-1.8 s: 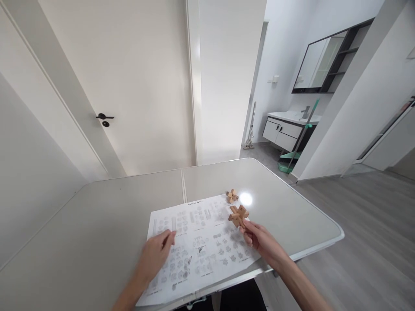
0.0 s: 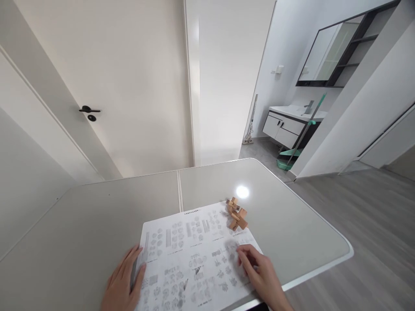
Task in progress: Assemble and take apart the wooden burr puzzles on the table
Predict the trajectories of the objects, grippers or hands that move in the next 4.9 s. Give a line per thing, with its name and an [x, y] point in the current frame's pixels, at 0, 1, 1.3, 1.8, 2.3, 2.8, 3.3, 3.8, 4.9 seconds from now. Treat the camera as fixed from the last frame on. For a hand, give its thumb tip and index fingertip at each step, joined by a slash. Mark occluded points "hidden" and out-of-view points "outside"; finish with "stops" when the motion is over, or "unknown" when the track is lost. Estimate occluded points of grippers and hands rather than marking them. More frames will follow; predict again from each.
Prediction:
light wooden block burr puzzle: [233, 205] [214, 212] [197, 245] [206, 260] [210, 258] [208, 254] [206, 243] [207, 236] [174, 259]
left hand: [142, 267]/[141, 250] [149, 265]/[149, 250] [196, 257]/[195, 233] [216, 286]/[217, 251] [218, 280]/[213, 239] [217, 273]/[211, 237] [201, 261]/[195, 236] [178, 240]/[176, 225] [172, 261]/[172, 272]
right hand: [240, 251]/[237, 256] [220, 216]/[221, 221] [202, 250]/[198, 253] [213, 273]/[212, 289] [213, 262]/[209, 260] [215, 259]/[210, 258] [216, 248]/[213, 251] [214, 246]/[215, 252] [171, 283]/[173, 290]

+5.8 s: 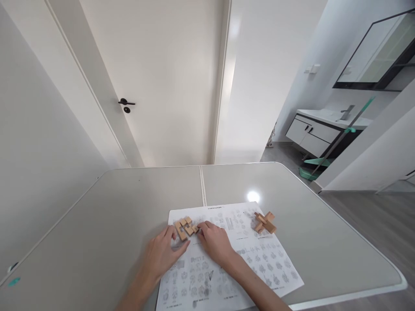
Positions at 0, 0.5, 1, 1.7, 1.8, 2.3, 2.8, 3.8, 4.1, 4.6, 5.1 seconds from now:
light wooden block burr puzzle: [185, 228] [189, 225] [182, 216] [181, 214] [181, 214] [180, 213] [185, 213] stops
brown flat-slat wooden burr puzzle: [265, 222] [265, 222] [265, 222] [265, 222] [265, 222] [263, 217] [257, 221] [239, 240] [239, 237] [241, 239] [242, 241]
left hand: [185, 241]/[175, 243] [194, 227]/[191, 216] [188, 218]/[180, 207] [187, 218]/[178, 204] [187, 218]/[178, 204] [182, 219]/[174, 205] [193, 223]/[188, 210] [255, 258]/[244, 224] [257, 257]/[245, 219] [251, 261]/[251, 217] [254, 269]/[250, 219]
right hand: [203, 234]/[197, 230] [252, 254]/[245, 250] [277, 235]/[273, 234] [286, 230]/[282, 227] [285, 229]/[281, 225] [278, 223]/[279, 219] [273, 224]/[276, 240] [258, 246]/[252, 255] [259, 241]/[248, 246] [266, 235]/[261, 245] [263, 236]/[259, 248]

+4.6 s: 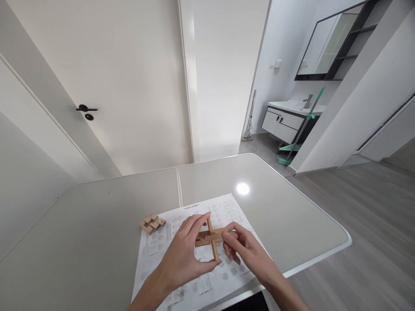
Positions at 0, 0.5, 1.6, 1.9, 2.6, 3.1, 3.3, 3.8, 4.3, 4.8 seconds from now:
brown flat-slat wooden burr puzzle: [212, 238] [213, 240] [215, 228] [212, 231] [206, 248] [210, 251] [211, 252] [212, 269] [175, 240] [181, 248]
left hand: [215, 259]/[213, 215] [218, 267]/[213, 217] [175, 238]/[178, 236] [179, 238]/[177, 242] [197, 237]/[201, 251] [197, 241]/[197, 256] [198, 243]/[196, 260] [197, 257]/[196, 275] [166, 234]/[167, 248] [167, 241]/[165, 251]
right hand: [224, 231]/[224, 242] [222, 233]/[221, 245] [225, 227]/[226, 242] [222, 229]/[222, 242] [218, 242]/[205, 238] [218, 246]/[211, 243] [219, 247]/[212, 244] [223, 263]/[218, 262] [224, 254]/[221, 253] [191, 252]/[195, 247]

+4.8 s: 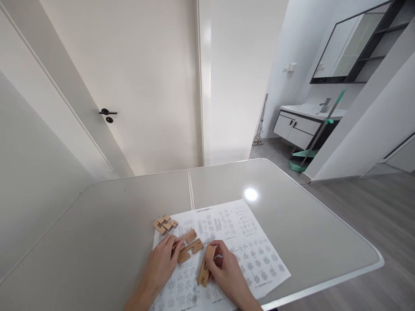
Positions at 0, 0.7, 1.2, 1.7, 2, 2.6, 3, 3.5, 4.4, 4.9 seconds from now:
brown flat-slat wooden burr puzzle: [194, 250] [192, 252] [174, 253] [172, 252] [172, 251] [172, 249] stops
left hand: [181, 242]/[179, 252] [192, 266]/[192, 240] [174, 268]/[172, 240] [168, 270]/[170, 246] [167, 269]/[170, 248] [162, 280]/[164, 259] [159, 283]/[161, 262] [175, 272]/[178, 257] [175, 262]/[174, 243] [169, 263]/[160, 238]
right hand: [205, 255]/[208, 250] [200, 245]/[199, 240] [183, 238]/[183, 231] [184, 271]/[177, 250] [180, 264]/[173, 246] [189, 265]/[179, 251] [195, 273]/[186, 258] [258, 256]/[255, 251] [245, 255]/[242, 257] [237, 266]/[233, 269]

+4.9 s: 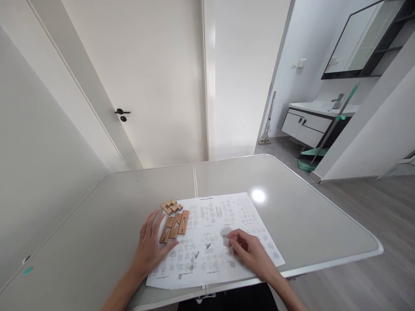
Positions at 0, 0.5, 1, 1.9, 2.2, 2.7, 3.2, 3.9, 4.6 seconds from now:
light wooden block burr puzzle: [171, 206] [173, 207] [175, 203] [197, 209] [230, 225] [232, 228] [231, 226] [236, 228] [235, 232]
left hand: [174, 237]/[166, 215] [180, 209]/[172, 199] [181, 206]/[176, 196] [203, 216]/[198, 201] [238, 240]/[236, 216] [233, 246]/[228, 221] [228, 237]/[222, 214] [242, 245]/[237, 218] [242, 254]/[238, 226]
right hand: [231, 238]/[229, 243] [248, 232]/[245, 234] [249, 232]/[246, 237] [248, 230]/[246, 235] [248, 229]/[246, 233] [239, 238]/[238, 229] [243, 234]/[243, 230] [246, 231]/[242, 230] [245, 228]/[241, 231]

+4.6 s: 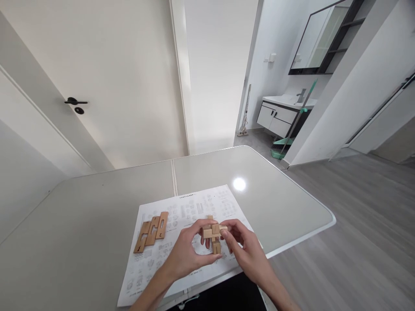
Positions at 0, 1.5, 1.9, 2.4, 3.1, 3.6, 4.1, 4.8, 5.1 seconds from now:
light wooden block burr puzzle: [215, 234] [208, 230] [214, 232] [215, 235] [203, 236] [190, 263] [218, 198] [225, 193] [225, 193]
brown flat-slat wooden burr puzzle: [152, 232] [152, 232] [152, 232] [152, 232] [152, 232] [152, 232] [152, 232] [157, 233] [188, 233]
left hand: [222, 256]/[217, 226] [210, 246]/[208, 218] [217, 249]/[219, 224] [218, 250]/[221, 226] [212, 261]/[210, 226] [193, 289]/[201, 245] [155, 255]/[148, 224] [167, 247]/[163, 218] [201, 251]/[194, 217]
right hand: [224, 229]/[221, 231] [218, 237]/[215, 236] [225, 237]/[222, 238] [225, 240]/[220, 240] [215, 235]/[213, 240] [197, 262]/[193, 271] [222, 200]/[225, 205] [230, 210]/[232, 212] [226, 228]/[226, 228]

